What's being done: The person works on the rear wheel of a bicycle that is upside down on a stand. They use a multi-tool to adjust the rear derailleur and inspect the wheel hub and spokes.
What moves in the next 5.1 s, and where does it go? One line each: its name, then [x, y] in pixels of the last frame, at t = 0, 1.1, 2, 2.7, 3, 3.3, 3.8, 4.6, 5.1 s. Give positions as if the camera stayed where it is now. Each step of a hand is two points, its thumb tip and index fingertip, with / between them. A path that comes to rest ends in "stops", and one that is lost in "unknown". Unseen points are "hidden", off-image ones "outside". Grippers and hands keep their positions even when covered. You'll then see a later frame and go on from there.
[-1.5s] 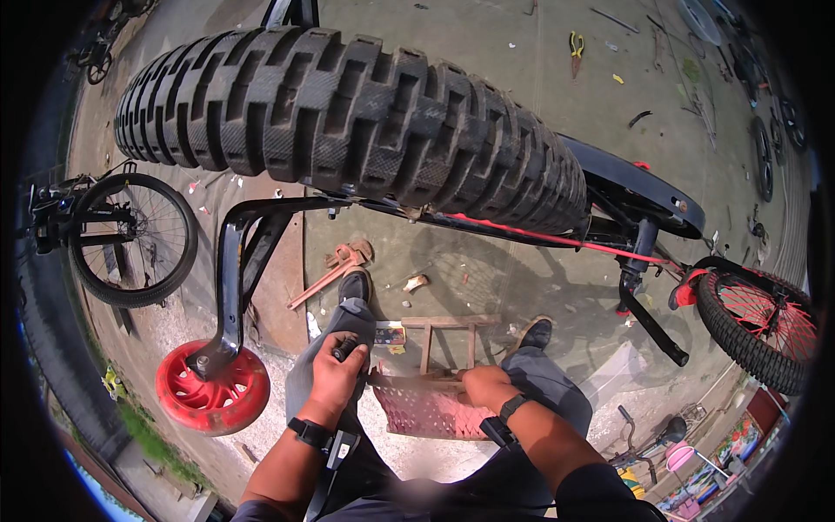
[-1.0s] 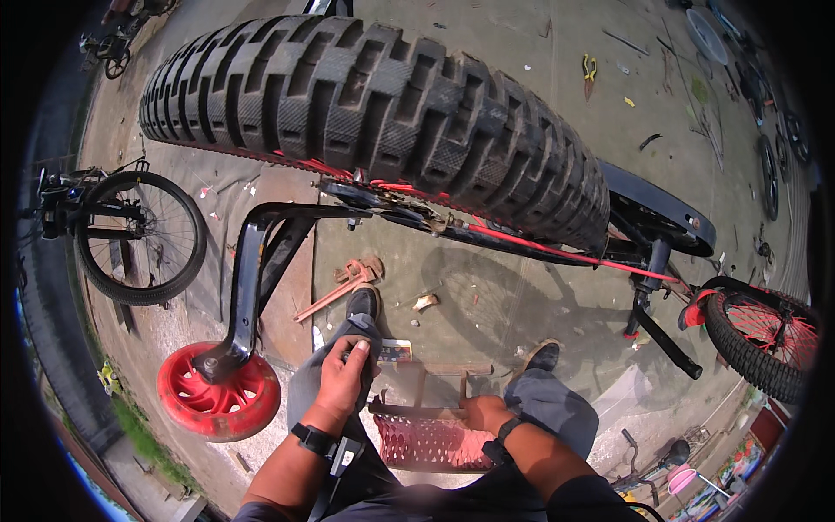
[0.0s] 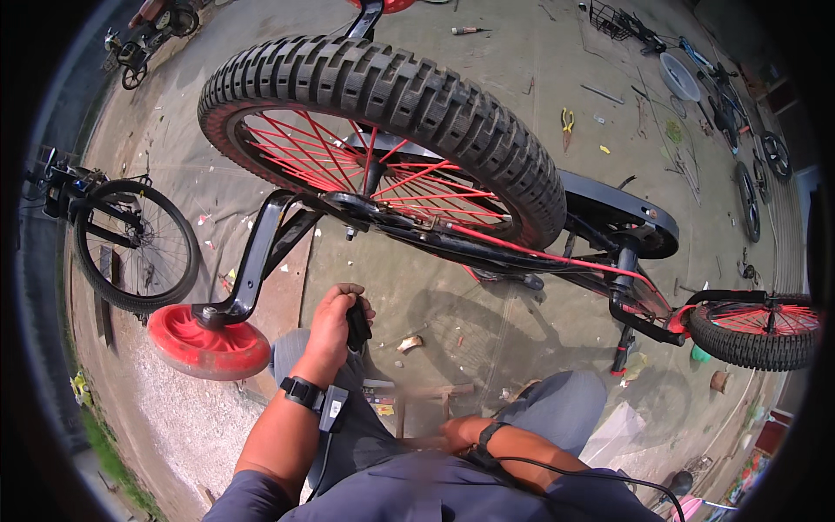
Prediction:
black folding multi-tool: [357, 324] [420, 363] [435, 322] [443, 322] stops
left hand: [351, 298]/[363, 290] [422, 332]/[420, 312] [381, 315]/[381, 302] [373, 293]/[373, 281] [378, 290]/[380, 277] [380, 289]/[381, 276] [379, 289]/[381, 275] [383, 220]/[380, 198] [384, 210]/[381, 195]
right hand: [441, 452]/[443, 437] [432, 377]/[444, 342] [443, 328]/[443, 319] [400, 304]/[403, 291] [436, 227]/[428, 212] [430, 204]/[436, 204] [428, 193]/[433, 194] [421, 204]/[410, 183] [424, 221]/[410, 203]

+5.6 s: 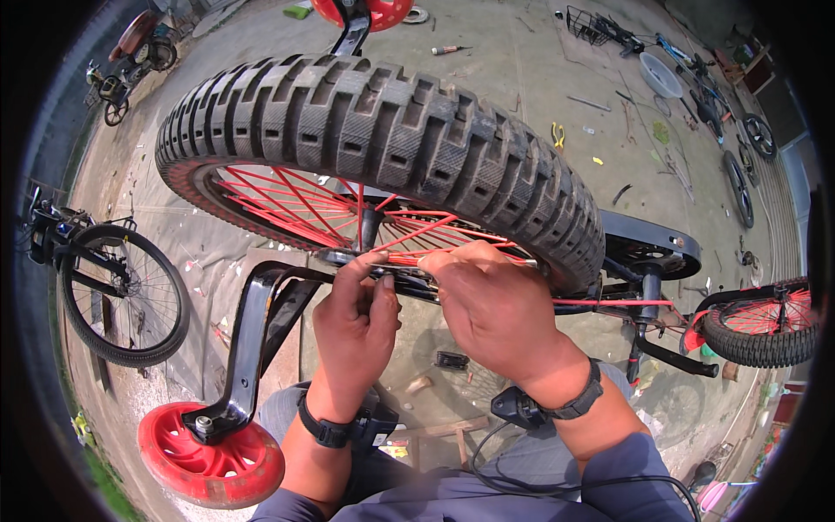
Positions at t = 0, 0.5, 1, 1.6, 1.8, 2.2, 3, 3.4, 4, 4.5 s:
red-sheathed brake cable: [574, 303] [578, 306] [598, 308] [615, 311] [620, 313] [624, 312] [626, 311] [627, 315] [632, 313] [623, 308]
left hand: [387, 283]/[381, 257] [385, 289]/[373, 264] [379, 293]/[369, 275] [378, 306]/[368, 281] [381, 323]/[366, 292] [377, 325]/[358, 296] [387, 323]/[360, 284] [377, 328]/[365, 298] [387, 332]/[376, 299] [377, 307]/[376, 286]
right hand: [443, 283]/[432, 264] [426, 314]/[437, 306] [420, 306]/[418, 273] [427, 314]/[416, 291] [425, 320]/[414, 297] [425, 323]/[412, 301] [419, 324]/[403, 301] [413, 323]/[400, 302] [418, 319]/[417, 310] [421, 292]/[418, 263]

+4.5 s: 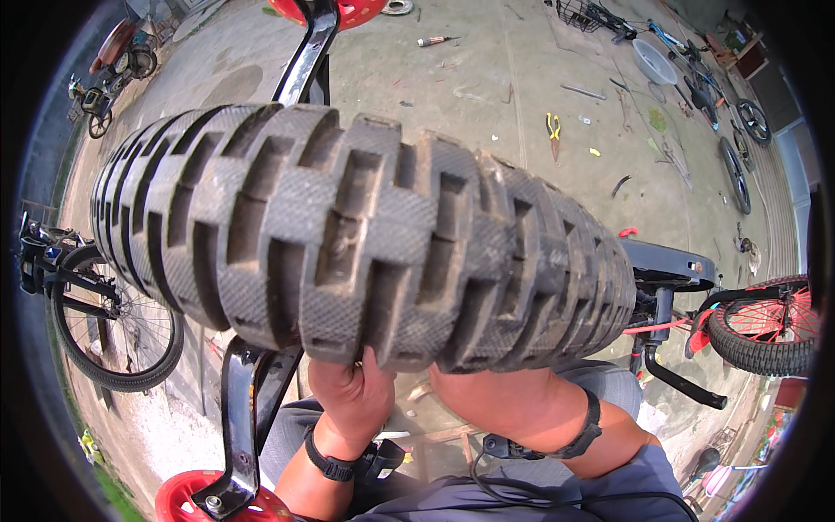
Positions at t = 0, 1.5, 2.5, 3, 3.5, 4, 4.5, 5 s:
red-sheathed brake cable: [635, 330] [590, 334] [576, 337] [587, 339] [577, 323] [564, 329] [571, 333] [585, 340]
left hand: [372, 339]/[369, 317] [390, 324]/[376, 296] [278, 314]/[288, 305] [295, 301]/[309, 285] [299, 300]/[330, 289] [286, 323]/[338, 288] [301, 317]/[351, 289] [305, 318]/[340, 285]
right hand: [419, 333]/[415, 300] [437, 338]/[414, 303] [426, 316]/[413, 301] [437, 332]/[434, 306] [405, 315]/[409, 315] [407, 311]/[413, 309] [418, 310]/[414, 293] [422, 321]/[421, 302]

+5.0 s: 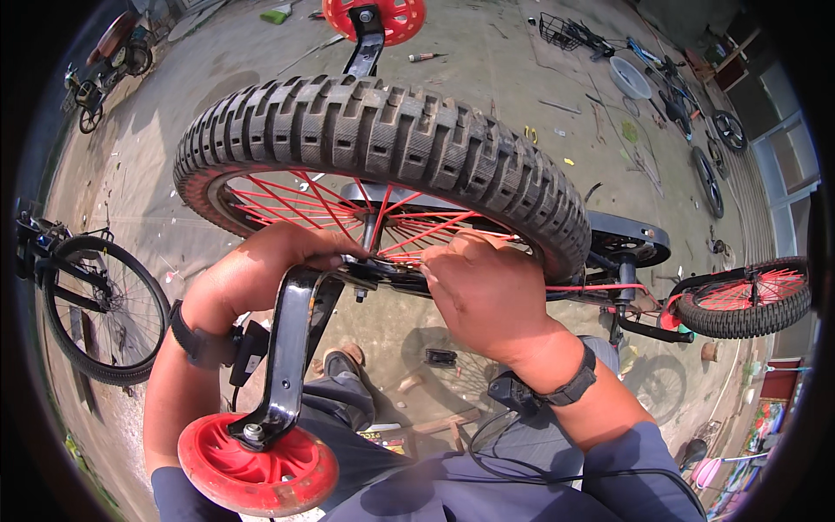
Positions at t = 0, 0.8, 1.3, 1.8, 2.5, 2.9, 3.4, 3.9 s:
left hand: [328, 282]/[361, 253] [396, 307]/[395, 302] [424, 279]/[438, 266] [414, 282]/[425, 269] [404, 287]/[398, 259] [396, 279]/[390, 257] [406, 288]/[395, 258] [417, 297]/[407, 260]
right hand: [430, 278]/[430, 262] [485, 289]/[475, 276] [490, 287]/[480, 276] [483, 285]/[476, 275] [446, 277]/[452, 275] [447, 279]/[452, 275] [444, 282]/[449, 277] [442, 284]/[448, 273]

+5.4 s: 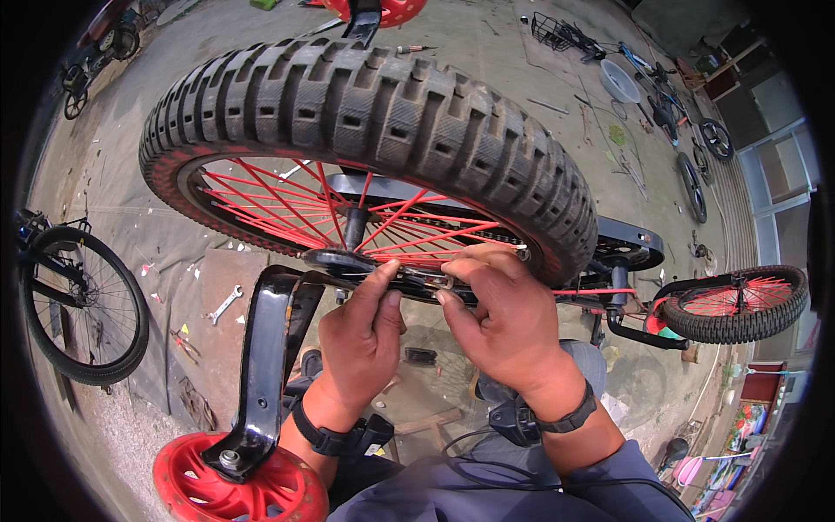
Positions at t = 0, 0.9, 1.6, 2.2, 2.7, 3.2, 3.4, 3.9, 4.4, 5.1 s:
red-sheathed brake cable: [564, 292] [553, 292] [581, 292] [573, 291] [551, 291] [548, 284] stops
left hand: [396, 298]/[394, 264] [394, 297]/[396, 264] [393, 295]/[396, 260] [391, 295]/[395, 262] [393, 294]/[397, 260] [388, 289]/[396, 257] [384, 279]/[392, 246] [378, 282]/[384, 249] [370, 289]/[368, 251] [349, 333]/[353, 307]
right hand: [448, 300]/[452, 267] [429, 284]/[440, 285] [477, 299]/[473, 272] [458, 304]/[452, 284] [415, 279]/[411, 262] [442, 357]/[434, 347] [433, 366]/[429, 356] [433, 366]/[425, 360] [424, 370]/[415, 361] [424, 379]/[419, 375]

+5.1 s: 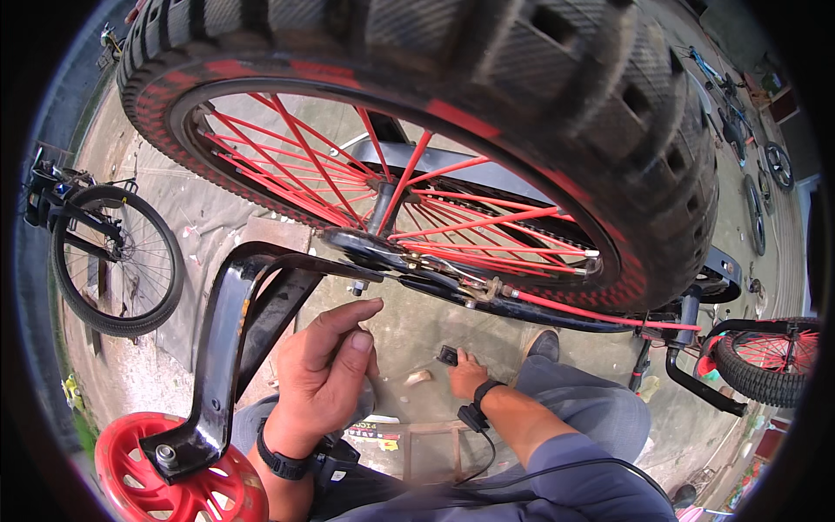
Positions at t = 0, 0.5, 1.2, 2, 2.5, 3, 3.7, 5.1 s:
black folding multi-tool: [447, 355] [453, 352] [441, 366] [443, 511] outside outside outside outside
left hand: [361, 333]/[372, 303] [368, 345]/[375, 317] [397, 365]/[400, 336] [436, 515]/[447, 457] outside/[427, 492] outside/[417, 493] outside/[423, 515] outside/[410, 510]
right hand: [455, 381]/[451, 375] [451, 377]/[452, 374] [449, 383]/[446, 365] [452, 519]/[469, 479] outside/[442, 492] outside/[447, 516] outside outside/[432, 511]

